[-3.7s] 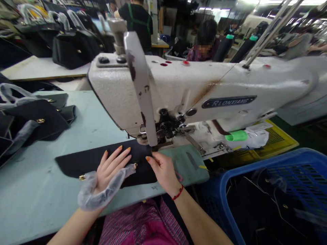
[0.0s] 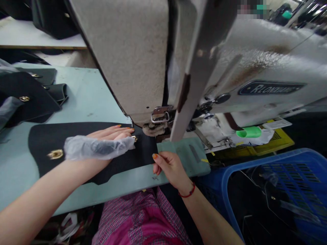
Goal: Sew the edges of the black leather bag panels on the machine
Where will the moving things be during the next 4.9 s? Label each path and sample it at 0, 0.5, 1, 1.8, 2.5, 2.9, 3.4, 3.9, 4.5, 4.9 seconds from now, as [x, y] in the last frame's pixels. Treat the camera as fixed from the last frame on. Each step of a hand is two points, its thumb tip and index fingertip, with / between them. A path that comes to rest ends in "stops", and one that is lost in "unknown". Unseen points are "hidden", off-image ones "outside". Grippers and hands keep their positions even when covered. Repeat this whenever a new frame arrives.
black leather bag panel with wrapped handle: [95, 152] [105, 149] [123, 138] [112, 144] [113, 144] [118, 161] [119, 168] [129, 189] [146, 173] [150, 191]
right hand: [153, 155]/[155, 171] [151, 143]/[154, 159] [150, 135]/[149, 150] [154, 157]/[151, 167] [150, 169]/[150, 178] [154, 169]/[152, 176] [146, 139]/[141, 148] [147, 140]/[152, 154] [156, 169]/[164, 177] [156, 179]/[158, 184]

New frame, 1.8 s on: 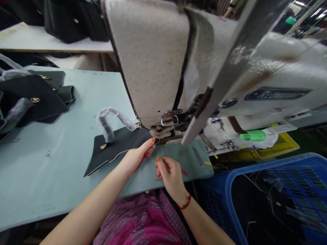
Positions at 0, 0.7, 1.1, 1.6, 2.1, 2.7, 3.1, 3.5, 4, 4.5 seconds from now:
black leather bag panel with wrapped handle: [119, 145] [119, 145] [123, 162] [125, 169] [135, 190] [150, 175] [154, 192] [152, 197] [153, 194] [152, 182]
left hand: [155, 139]/[151, 151] [155, 135]/[147, 146] [154, 134]/[156, 146] [143, 134]/[146, 126] [150, 137]/[154, 125] [132, 152]/[129, 138] [152, 164]/[150, 158] [151, 164]/[147, 155] [152, 160]/[149, 155] [151, 148]/[148, 145]
right hand: [158, 159]/[156, 169] [153, 171]/[153, 179] [157, 170]/[155, 178] [151, 141]/[145, 150] [152, 142]/[157, 156] [160, 171]/[169, 179] [160, 180]/[162, 186] [163, 178]/[169, 192] [163, 174]/[166, 186] [160, 159]/[160, 170]

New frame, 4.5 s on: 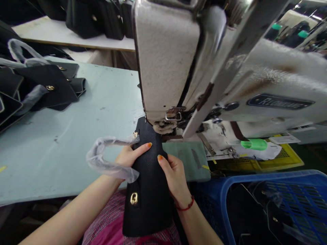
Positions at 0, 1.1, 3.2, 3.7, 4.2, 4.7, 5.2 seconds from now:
black leather bag panel with wrapped handle: [149, 177] [145, 148] [131, 138] [132, 134] [132, 139] [145, 143] [144, 144]
right hand: [160, 156]/[158, 166] [158, 136]/[161, 151] [156, 135]/[148, 143] [152, 140]/[145, 147] [155, 140]/[149, 146] [156, 141]/[161, 154] [154, 143]/[153, 153]

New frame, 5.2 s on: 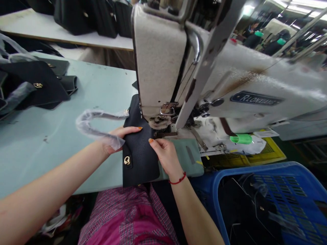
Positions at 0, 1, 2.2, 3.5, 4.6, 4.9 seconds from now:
black leather bag panel with wrapped handle: [140, 141] [140, 135] [146, 143] [138, 132] [138, 140] [138, 141]
right hand: [150, 139]/[149, 149] [151, 135]/[154, 149] [161, 134]/[166, 143] [153, 141]/[153, 151] [155, 154]/[151, 165] [155, 152]/[154, 164]

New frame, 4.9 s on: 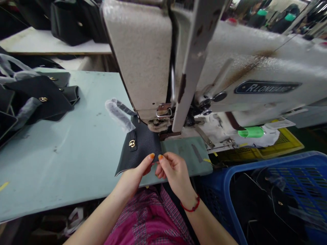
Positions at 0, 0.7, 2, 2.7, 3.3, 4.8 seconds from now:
black leather bag panel with wrapped handle: [141, 145] [135, 136] [124, 151] [125, 154] [121, 153] [109, 143]
right hand: [159, 155]/[159, 167] [160, 155]/[155, 163] [167, 151]/[162, 152] [152, 139]/[159, 152] [157, 138]/[166, 151] [156, 136]/[152, 150]

